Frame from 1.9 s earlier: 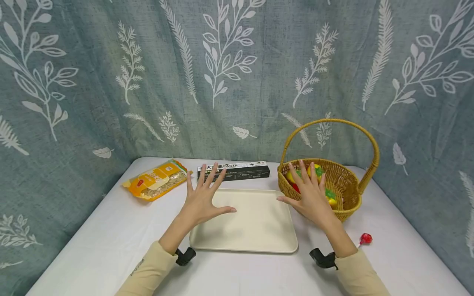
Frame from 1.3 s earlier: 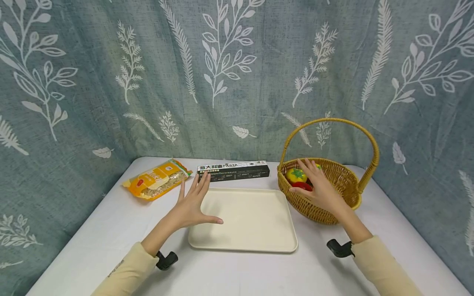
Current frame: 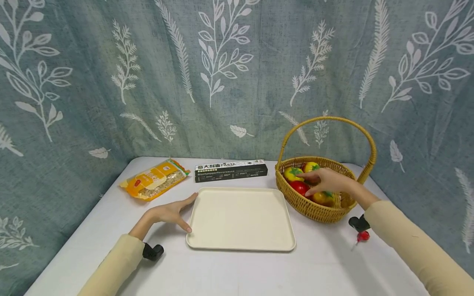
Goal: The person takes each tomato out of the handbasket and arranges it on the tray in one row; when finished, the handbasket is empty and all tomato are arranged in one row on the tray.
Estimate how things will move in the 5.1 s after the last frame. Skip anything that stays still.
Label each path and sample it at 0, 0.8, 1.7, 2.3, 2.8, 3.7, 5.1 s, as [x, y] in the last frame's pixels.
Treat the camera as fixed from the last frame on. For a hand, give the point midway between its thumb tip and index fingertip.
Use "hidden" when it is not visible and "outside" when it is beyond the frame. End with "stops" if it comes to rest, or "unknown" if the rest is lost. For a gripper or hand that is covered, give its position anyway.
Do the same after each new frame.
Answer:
red and yellow tomato: [299, 189] [299, 189] [301, 184] [305, 178] [304, 172] [279, 175] [235, 201]
right hand: [304, 183] [302, 186] [306, 180] [312, 175] [312, 170] [290, 174] [243, 196]

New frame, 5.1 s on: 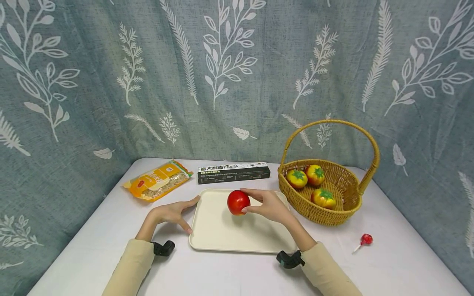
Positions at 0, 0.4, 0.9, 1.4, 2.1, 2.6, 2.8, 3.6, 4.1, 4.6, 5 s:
red and yellow tomato: [238, 202] [237, 206] [234, 209] [230, 212] [226, 217] [224, 209] [221, 208] [208, 210] stops
right hand: [246, 198] [244, 201] [238, 204] [233, 201] [232, 208] [227, 206] [225, 205] [211, 207] [213, 207] [212, 208] [217, 205]

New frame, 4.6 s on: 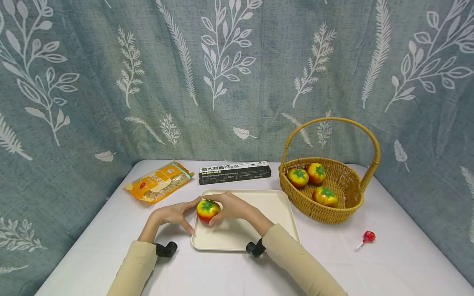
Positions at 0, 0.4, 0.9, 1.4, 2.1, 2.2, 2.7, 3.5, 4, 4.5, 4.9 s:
right hand: [213, 208] [219, 205] [233, 200] [248, 198] [277, 182] [279, 180] [289, 180] [316, 177] [321, 171] [321, 179] [322, 188]

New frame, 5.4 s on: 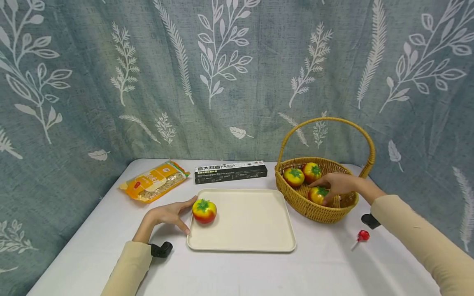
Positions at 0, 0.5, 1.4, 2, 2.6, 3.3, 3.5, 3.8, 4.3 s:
red and yellow tomato: [320, 196] [320, 193] [317, 184] [314, 180] [306, 178] [283, 180] [275, 182] [264, 186] [245, 196]
right hand: [317, 193] [318, 190] [316, 178] [314, 173] [308, 172] [287, 173] [278, 175] [266, 179] [248, 189]

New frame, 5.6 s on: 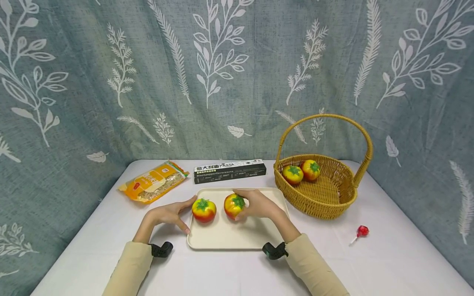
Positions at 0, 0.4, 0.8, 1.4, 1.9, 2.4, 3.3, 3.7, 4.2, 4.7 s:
right hand: [240, 201] [236, 202] [233, 202] [235, 200] [240, 193] [250, 184] [281, 169] [292, 166] [299, 159] [305, 153]

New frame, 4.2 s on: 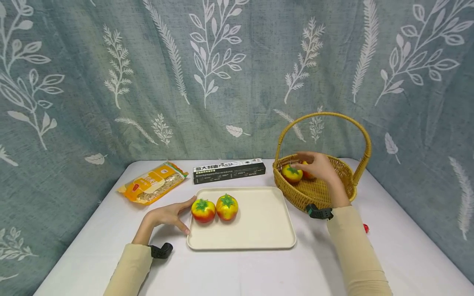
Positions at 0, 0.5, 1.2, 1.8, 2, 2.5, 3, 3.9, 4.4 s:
red and yellow tomato: [309, 171] [309, 171] [309, 171] [309, 169] [309, 168] [309, 169] [310, 167] [311, 161] [310, 156]
right hand: [298, 158] [304, 152] [306, 156] [310, 162] [309, 162] [309, 163] [310, 162] [311, 155] [312, 151]

